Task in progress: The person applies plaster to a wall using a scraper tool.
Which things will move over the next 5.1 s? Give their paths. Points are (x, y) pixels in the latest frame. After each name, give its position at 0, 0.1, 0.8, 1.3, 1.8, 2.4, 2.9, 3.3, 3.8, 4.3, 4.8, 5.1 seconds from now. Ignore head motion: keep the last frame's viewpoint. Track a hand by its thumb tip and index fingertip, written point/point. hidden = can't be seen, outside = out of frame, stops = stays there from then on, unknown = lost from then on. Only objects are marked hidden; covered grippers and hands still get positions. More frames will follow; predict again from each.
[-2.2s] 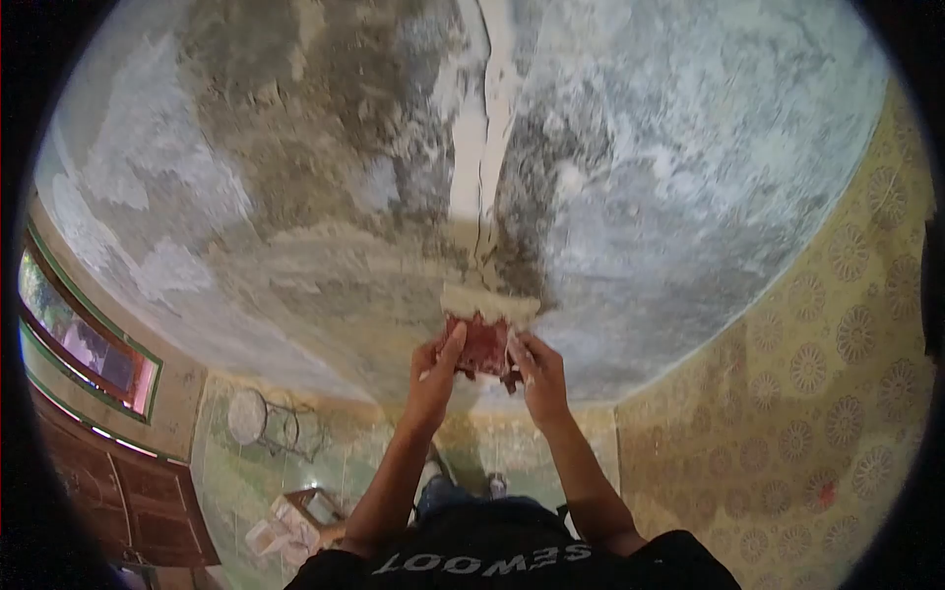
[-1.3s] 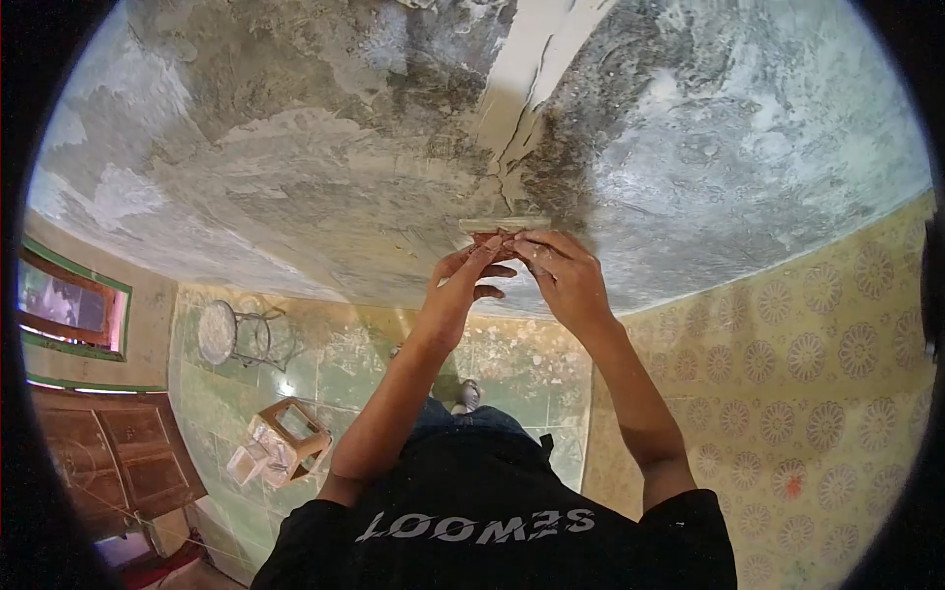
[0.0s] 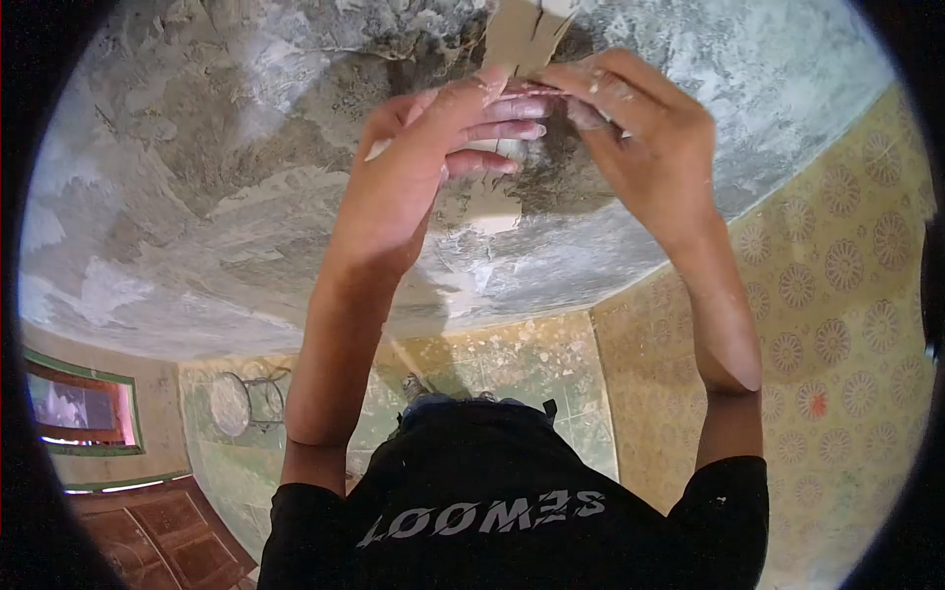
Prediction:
red plastic plaster scraper: (524, 88) (550, 70) (657, 66) outside (573, 27) (538, 111) (513, 163) (502, 225) (640, 32) (535, 122) (497, 222) (628, 59)
left hand: (486, 67)/(521, 81) (551, 81)/(561, 95) (362, 300)/(378, 293) (340, 271)/(356, 268) (348, 265)/(366, 265) (357, 275)/(373, 266) (351, 284)/(367, 276) (352, 282)/(371, 278) (353, 278)/(370, 269) (365, 269)/(382, 266) (368, 278)/(384, 271) (362, 281)/(379, 274)
right hand: (575, 104)/(550, 77) (616, 96)/(594, 63) (706, 99)/(694, 64) (664, 46)/outside (613, 61)/(556, 10) (565, 149)/(516, 109) (531, 199)/(493, 165) (514, 256)/(486, 227) (650, 56)/outside (532, 157)/(507, 114) (506, 247)/(477, 219) (618, 88)/(610, 34)

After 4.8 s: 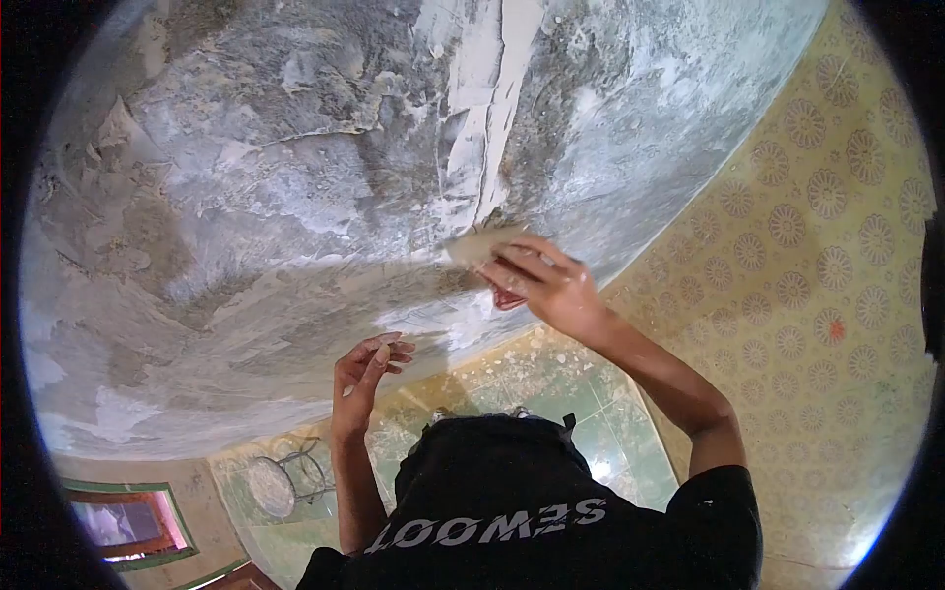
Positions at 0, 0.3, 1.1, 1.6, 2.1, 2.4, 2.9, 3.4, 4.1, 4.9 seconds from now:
red plastic plaster scraper: (498, 263) (605, 81) (532, 203) (509, 205) (593, 48) (512, 214) (541, 132) (549, 195) (497, 255) (510, 274)
left hand: (386, 349)/(398, 336) (381, 353)/(394, 340) (387, 356)/(399, 342) (381, 360)/(393, 349) (397, 358)/(409, 345) (373, 369)/(386, 357) (385, 363)/(398, 350) (382, 359)/(395, 346) (384, 355)/(398, 346) (378, 363)/(392, 354)
right hand: (512, 283)/(478, 266) (596, 110)/(587, 62) (530, 234)/(507, 199) (511, 235)/(487, 208) (590, 97)/(580, 16) (518, 246)/(491, 225) (559, 170)/(538, 125) (554, 227)/(540, 188) (511, 281)/(485, 253) (525, 298)/(503, 280)

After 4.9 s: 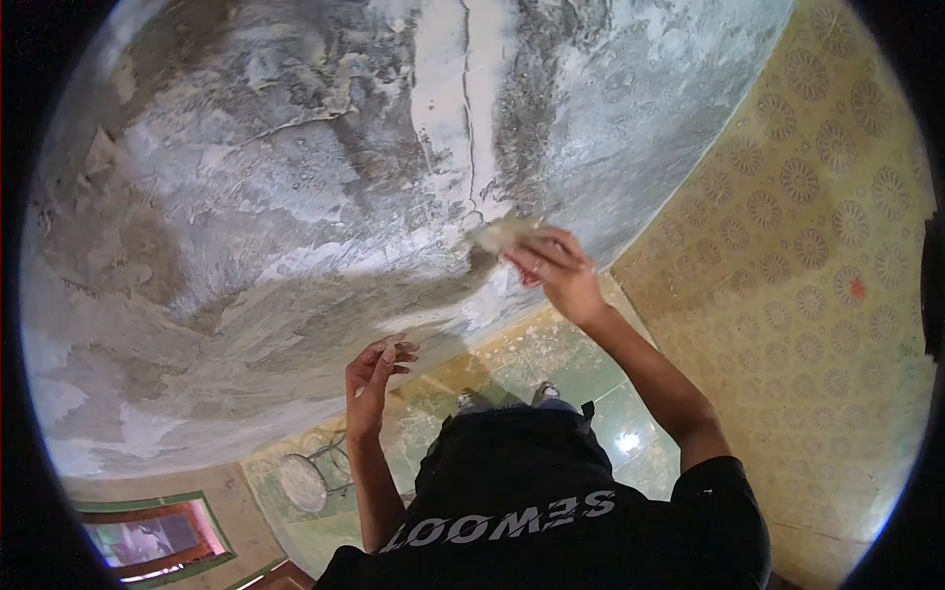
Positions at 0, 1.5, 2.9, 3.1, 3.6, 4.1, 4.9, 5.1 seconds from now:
red plastic plaster scraper: (515, 246) (513, 244) (492, 235) (577, 89) (499, 49) (517, 115) (510, 96) (500, 166)
left hand: (388, 348)/(403, 338) (367, 352)/(380, 342) (378, 339)/(391, 329) (388, 335)/(399, 322) (383, 337)/(394, 324) (403, 329)/(412, 315) (423, 332)/(431, 318) (422, 337)/(429, 322)
right hand: (534, 270)/(508, 253) (518, 255)/(517, 228) (503, 248)/(480, 227) (579, 122)/(575, 78) (529, 87)/(492, 41) (532, 166)/(496, 120) (521, 144)/(492, 102) (516, 199)/(486, 172)

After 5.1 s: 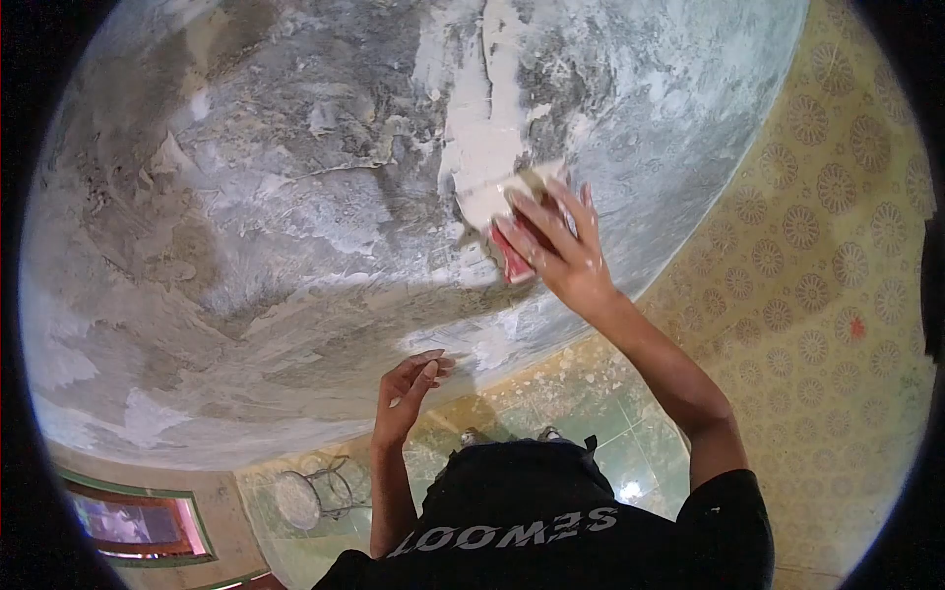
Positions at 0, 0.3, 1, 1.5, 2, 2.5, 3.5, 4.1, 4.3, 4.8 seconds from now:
red plastic plaster scraper: (514, 218) (530, 170) (520, 218) (523, 94) (504, 280) (516, 205) (564, 310) (552, 316) (538, 314) (530, 305)
right hand: (526, 247)/(502, 223) (540, 210)/(516, 184) (531, 245)/(506, 228) (581, 120)/(516, 77) (533, 300)/(494, 283) (535, 232)/(507, 215) (595, 318)/(573, 327) (564, 313)/(567, 330) (551, 314)/(553, 331) (525, 328)/(533, 323)

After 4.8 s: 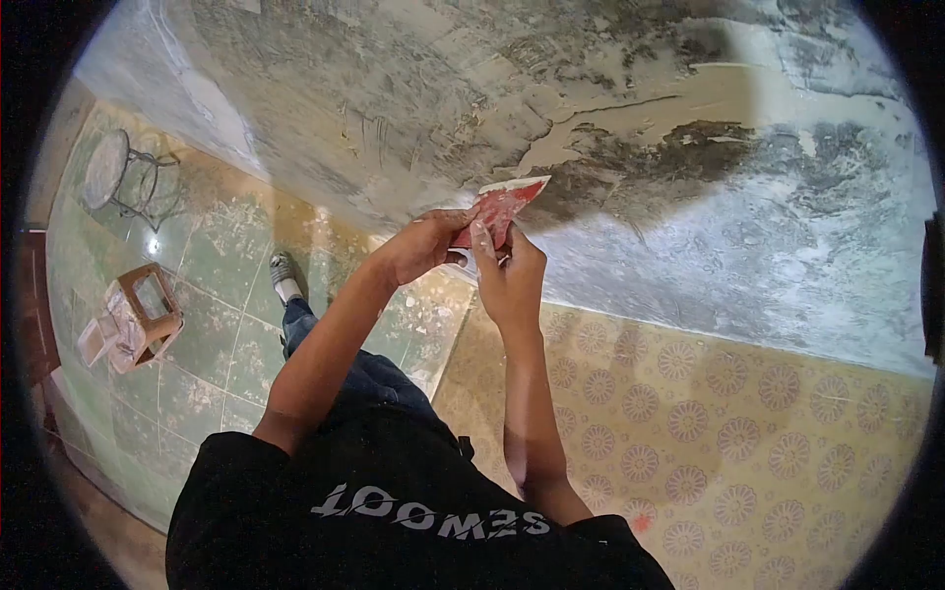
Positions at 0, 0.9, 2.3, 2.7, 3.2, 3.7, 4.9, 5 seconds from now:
red plastic plaster scraper: (496, 211) (468, 204) (452, 218) (444, 194) (432, 194) (426, 192) (411, 223) (416, 236)
left hand: (471, 215)/(490, 225) (447, 194)/(470, 204) (428, 214)/(443, 222) (415, 195)/(432, 204) (410, 194)/(429, 200) (409, 192)/(432, 196) (394, 217)/(410, 224) (401, 230)/(411, 240)
right hand: (475, 226)/(482, 230) (437, 203)/(454, 212) (418, 223)/(430, 236) (406, 202)/(419, 214) (399, 200)/(413, 211) (393, 193)/(406, 208) (386, 226)/(390, 226) (397, 235)/(396, 244)

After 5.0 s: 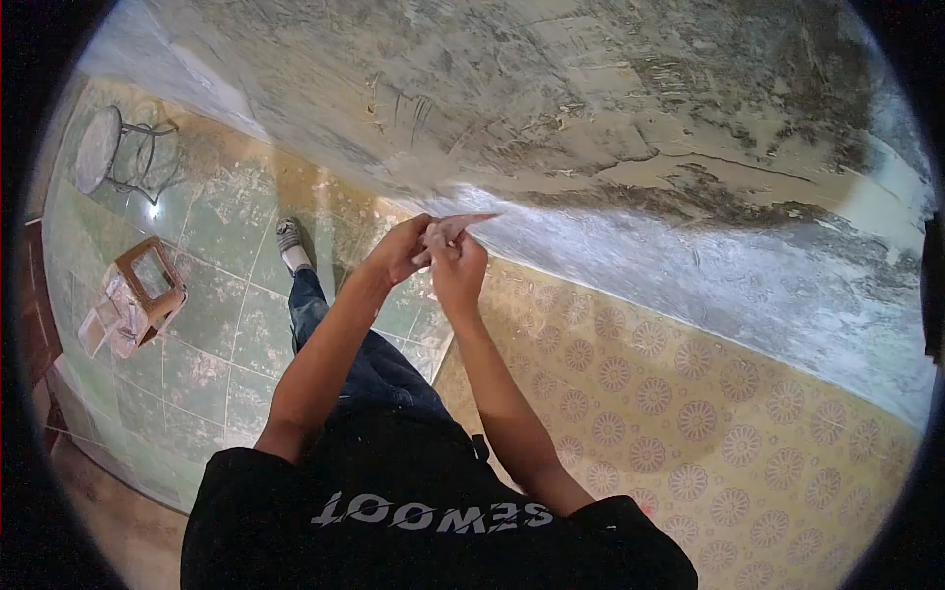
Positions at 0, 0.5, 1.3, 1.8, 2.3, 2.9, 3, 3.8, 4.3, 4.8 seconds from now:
red plastic plaster scraper: (452, 229) (437, 220) (438, 192) (451, 219) (438, 214) (444, 198) (470, 231) (537, 228) (545, 240) (497, 242)
left hand: (433, 218)/(443, 230) (414, 204)/(435, 211) (423, 180)/(436, 188) (422, 205)/(438, 213) (408, 195)/(437, 199) (414, 185)/(441, 194) (440, 214)/(462, 222) (505, 208)/(518, 223) (507, 222)/(530, 235) (479, 215)/(509, 221)
right hand: (432, 230)/(431, 240) (416, 223)/(416, 230) (428, 187)/(422, 198) (432, 228)/(425, 229) (408, 236)/(410, 239) (411, 224)/(419, 238) (443, 242)/(440, 256) (523, 220)/(511, 232) (507, 243)/(502, 252) (475, 252)/(489, 267)

